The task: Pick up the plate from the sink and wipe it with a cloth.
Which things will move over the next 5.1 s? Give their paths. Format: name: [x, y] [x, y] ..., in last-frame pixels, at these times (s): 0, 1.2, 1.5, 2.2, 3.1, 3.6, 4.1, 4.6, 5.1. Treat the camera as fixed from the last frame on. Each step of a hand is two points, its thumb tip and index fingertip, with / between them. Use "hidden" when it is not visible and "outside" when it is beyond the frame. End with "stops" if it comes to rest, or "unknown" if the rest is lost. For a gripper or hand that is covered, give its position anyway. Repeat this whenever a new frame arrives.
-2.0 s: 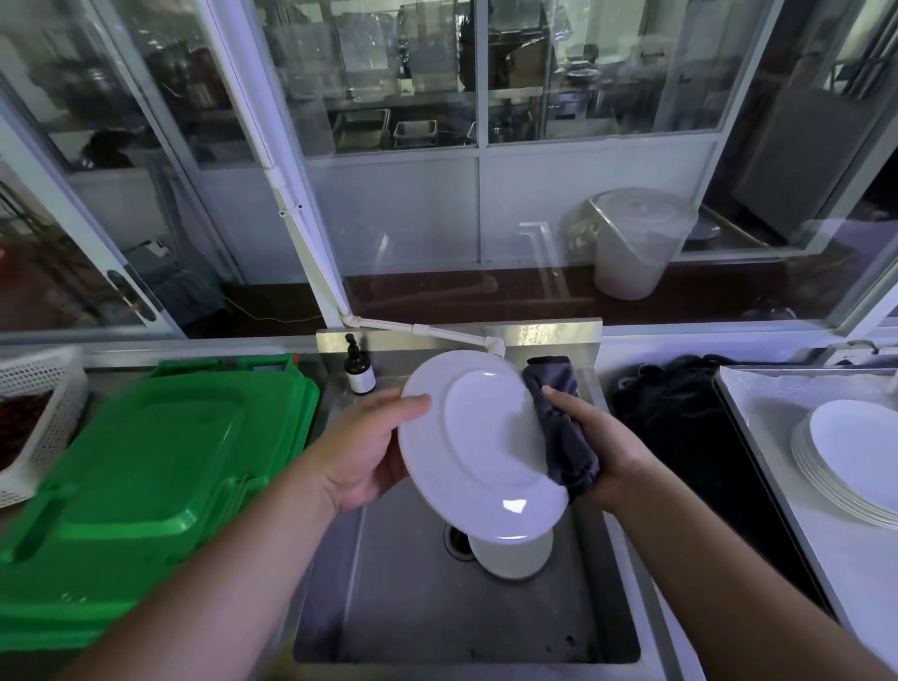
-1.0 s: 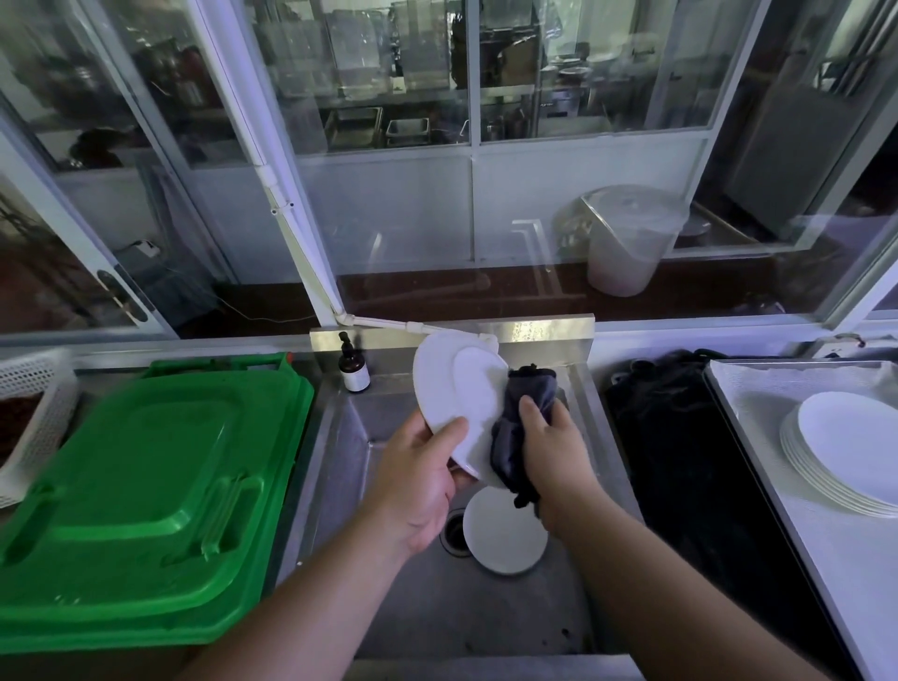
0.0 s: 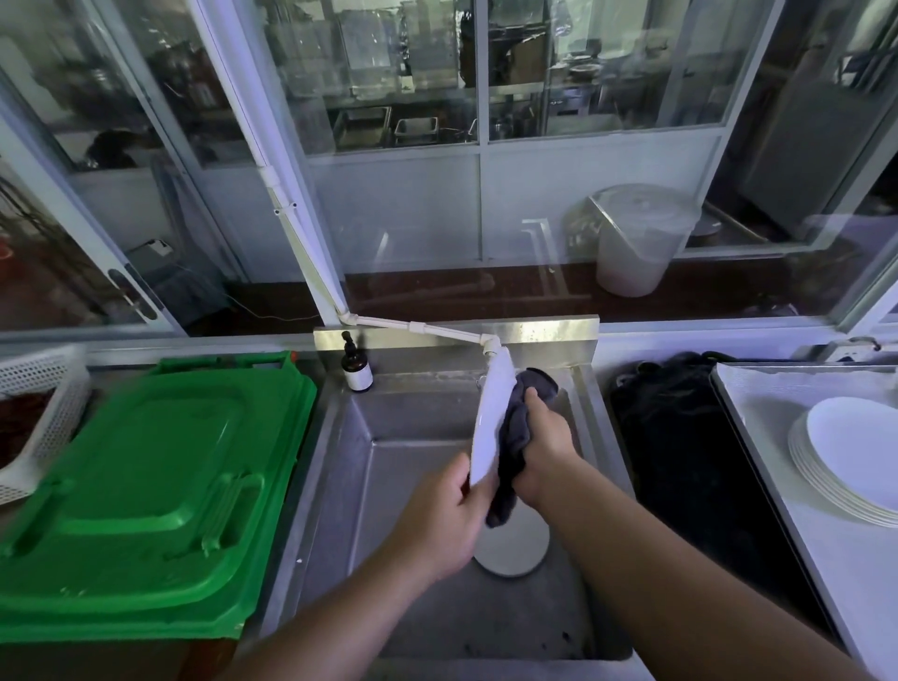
white round plate: [491, 414] [507, 431] [491, 446] [485, 454] outside hidden hidden outside outside
dark gray cloth: [514, 438] [596, 445] [580, 461] [577, 504] outside hidden hidden hidden outside
left hand: [494, 469]/[485, 492] [425, 449]/[432, 444] [419, 455]/[426, 456] [409, 431]/[416, 428] outside outside outside outside outside
right hand: [525, 392]/[497, 410] [568, 430]/[546, 418] [548, 446]/[528, 432] [555, 456]/[552, 461] outside unknown

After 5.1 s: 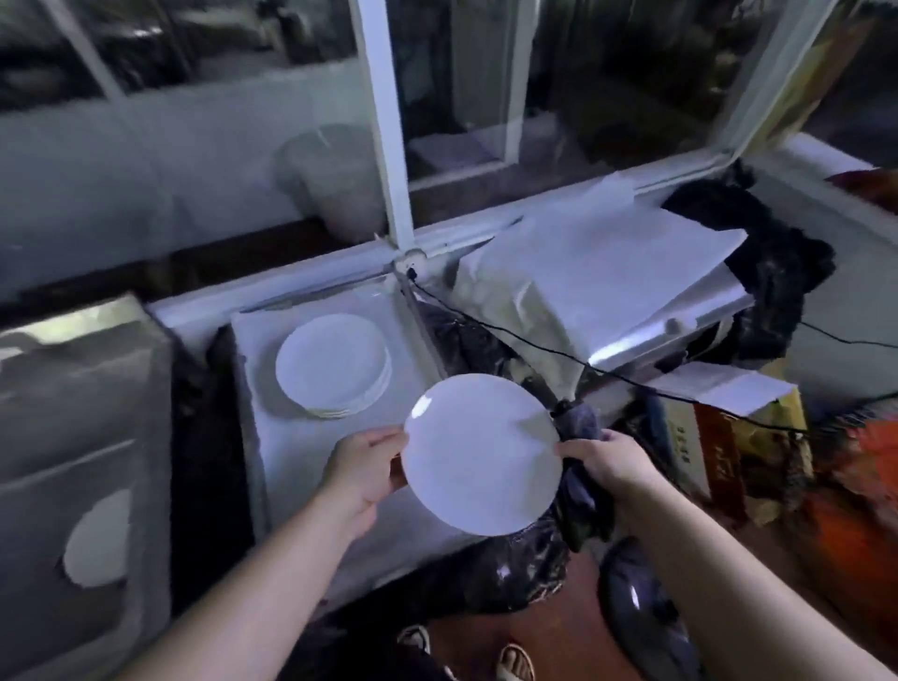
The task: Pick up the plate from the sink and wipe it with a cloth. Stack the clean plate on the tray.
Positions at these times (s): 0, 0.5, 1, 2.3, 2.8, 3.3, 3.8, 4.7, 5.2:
white round plate: [481, 454] [369, 413] [338, 363] [329, 357] [330, 359] [330, 359] [330, 359] hidden hidden
dark gray cloth: [581, 475] [446, 398] [402, 348] [422, 346] [415, 362] [389, 412] [264, 554] outside outside
left hand: [409, 441]/[417, 436] [300, 419]/[303, 415] [280, 374]/[280, 368] [272, 369]/[278, 365] [273, 394]/[273, 393] [276, 491]/[272, 501] outside outside outside
right hand: [554, 452]/[564, 451] [424, 389]/[432, 385] [385, 338]/[394, 332] [410, 331]/[420, 332] [402, 356]/[413, 357] [401, 413]/[401, 412] [297, 548]/[284, 550] outside outside

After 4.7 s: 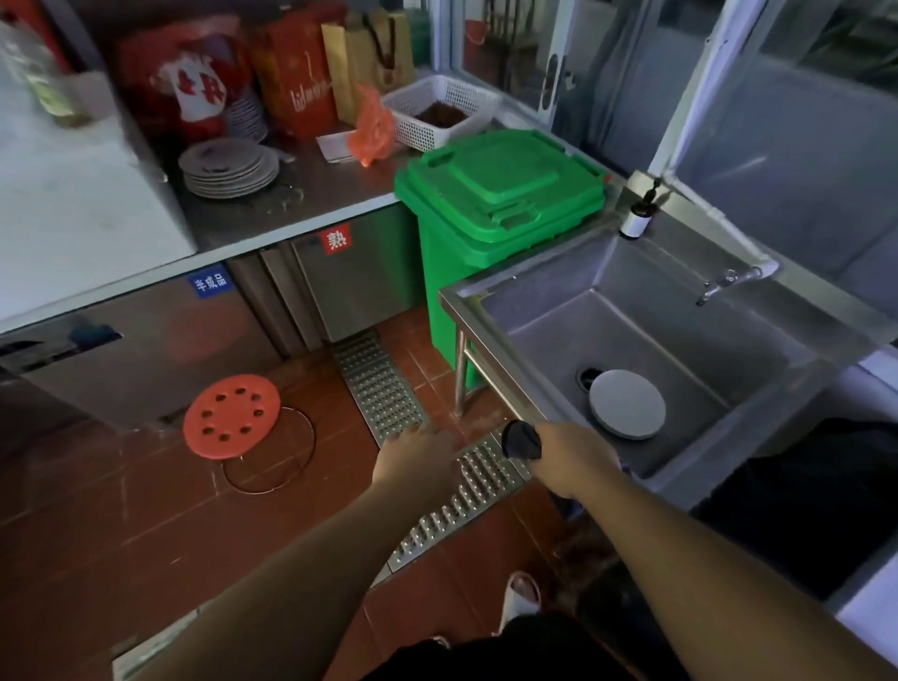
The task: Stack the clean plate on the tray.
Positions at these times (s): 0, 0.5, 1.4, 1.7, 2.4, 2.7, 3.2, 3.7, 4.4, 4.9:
dark gray cloth: [523, 442] [572, 340] [657, 364] [661, 394] [633, 439] [634, 442] [633, 446] [645, 439] [657, 351] [711, 256]
white round plate: [627, 403] [627, 403] [627, 403] [627, 403] [631, 397] [630, 398] [627, 402] [617, 380] [611, 325] [670, 272]
left hand: [458, 458]/[459, 437] [516, 334]/[509, 328] [585, 325]/[588, 324] [593, 349]/[592, 349] [599, 388]/[596, 396] [595, 389]/[599, 390] [596, 393]/[590, 393] [594, 369]/[584, 371] [587, 313]/[596, 317] [639, 264]/[658, 263]
right hand: [539, 452]/[541, 447] [588, 349]/[586, 351] [658, 374]/[654, 376] [656, 399]/[654, 401] [634, 433]/[635, 444] [635, 436]/[636, 447] [633, 442]/[635, 450] [641, 431]/[646, 445] [649, 340]/[664, 352] [704, 243]/[719, 252]

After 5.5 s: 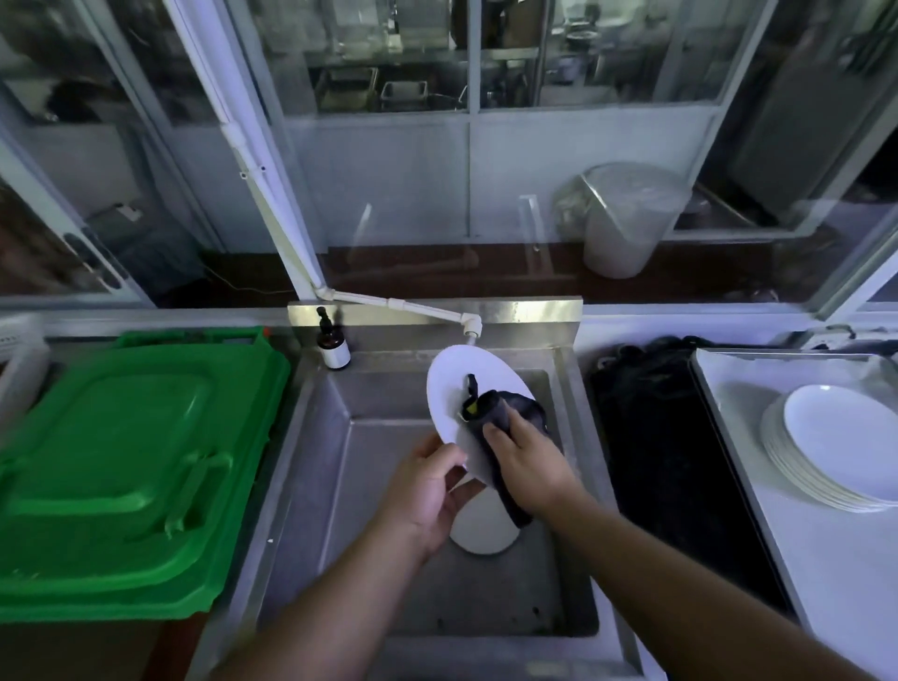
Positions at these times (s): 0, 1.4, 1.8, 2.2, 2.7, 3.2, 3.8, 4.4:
dark gray cloth: [501, 433] [458, 358] [490, 374] [505, 383] [497, 384] [508, 393] [491, 424] [472, 426]
white round plate: [474, 410] [462, 415] [454, 400] [454, 396] [443, 370] [454, 390] [444, 393] [436, 375]
left hand: [464, 460]/[478, 437] [437, 439]/[456, 422] [421, 435]/[441, 409] [403, 429]/[424, 404] [411, 419]/[424, 388] [391, 376]/[409, 373] [401, 394]/[419, 385] [413, 400]/[423, 383]
right hand: [490, 424]/[488, 410] [445, 356]/[451, 330] [477, 344]/[486, 339] [487, 345]/[487, 355] [484, 354]/[491, 365] [492, 367]/[495, 372] [477, 394]/[473, 402] [467, 392]/[458, 397]

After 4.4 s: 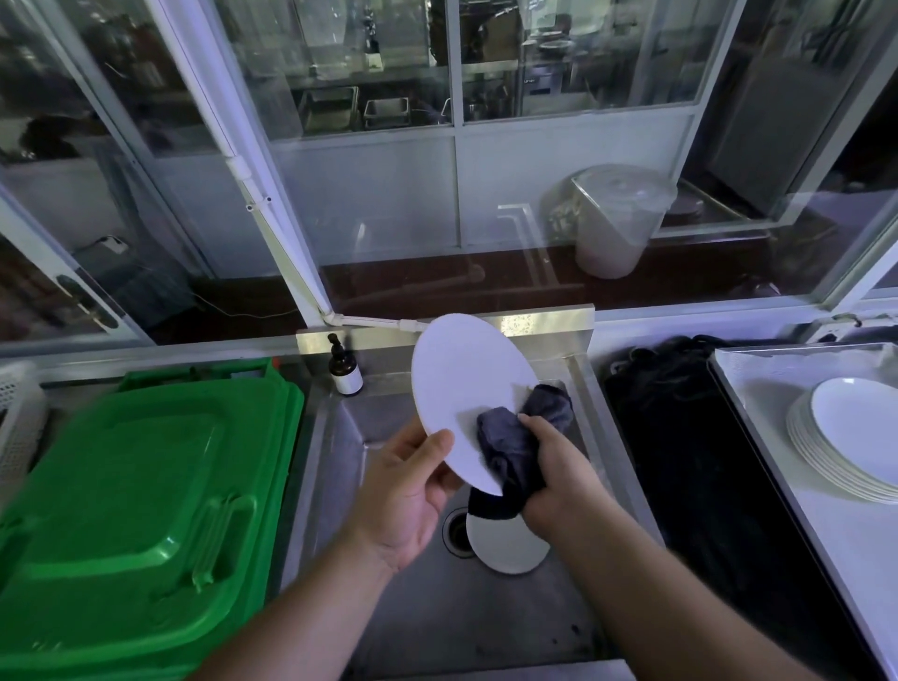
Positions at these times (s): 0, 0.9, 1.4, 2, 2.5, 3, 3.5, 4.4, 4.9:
dark gray cloth: [514, 452] [520, 459] [536, 429] [539, 442] [519, 459] [533, 434] [534, 454] [530, 438] [516, 457]
white round plate: [476, 403] [478, 420] [477, 426] [479, 444] [476, 423] [477, 428] [480, 444] [477, 434] [476, 417]
left hand: [470, 437]/[473, 417] [463, 451]/[471, 437] [434, 411]/[440, 406] [426, 395]/[439, 408] [455, 432]/[459, 423] [431, 403]/[437, 404] [423, 400]/[445, 414] [424, 386]/[433, 401] [477, 425]/[471, 427]
right hand: [506, 417]/[495, 422] [509, 428]/[504, 436] [519, 401]/[518, 408] [520, 422]/[518, 425] [505, 425]/[503, 435] [513, 407]/[514, 415] [513, 429]/[511, 434] [510, 414]/[514, 420] [504, 425]/[501, 440]

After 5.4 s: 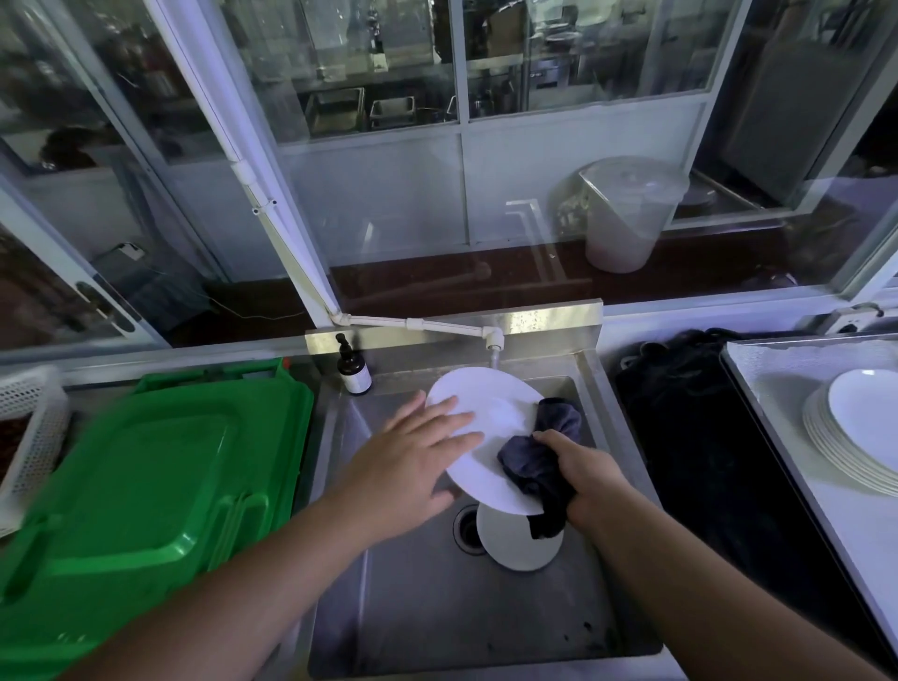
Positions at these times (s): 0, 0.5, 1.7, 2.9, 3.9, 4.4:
dark gray cloth: [540, 466] [538, 481] [568, 424] [554, 452] [562, 435] [541, 434]
white round plate: [492, 438] [482, 460] [483, 439] [483, 424] [483, 441] [476, 403]
left hand: [458, 492]/[483, 432] [448, 492]/[478, 494] [431, 414]/[444, 403] [459, 428]/[464, 416] [429, 410]/[443, 404] [461, 427]/[468, 410]
right hand: [525, 439]/[532, 453] [524, 453]/[529, 460] [556, 392]/[534, 408] [551, 413]/[519, 416] [547, 406]/[521, 416] [545, 397]/[510, 400]

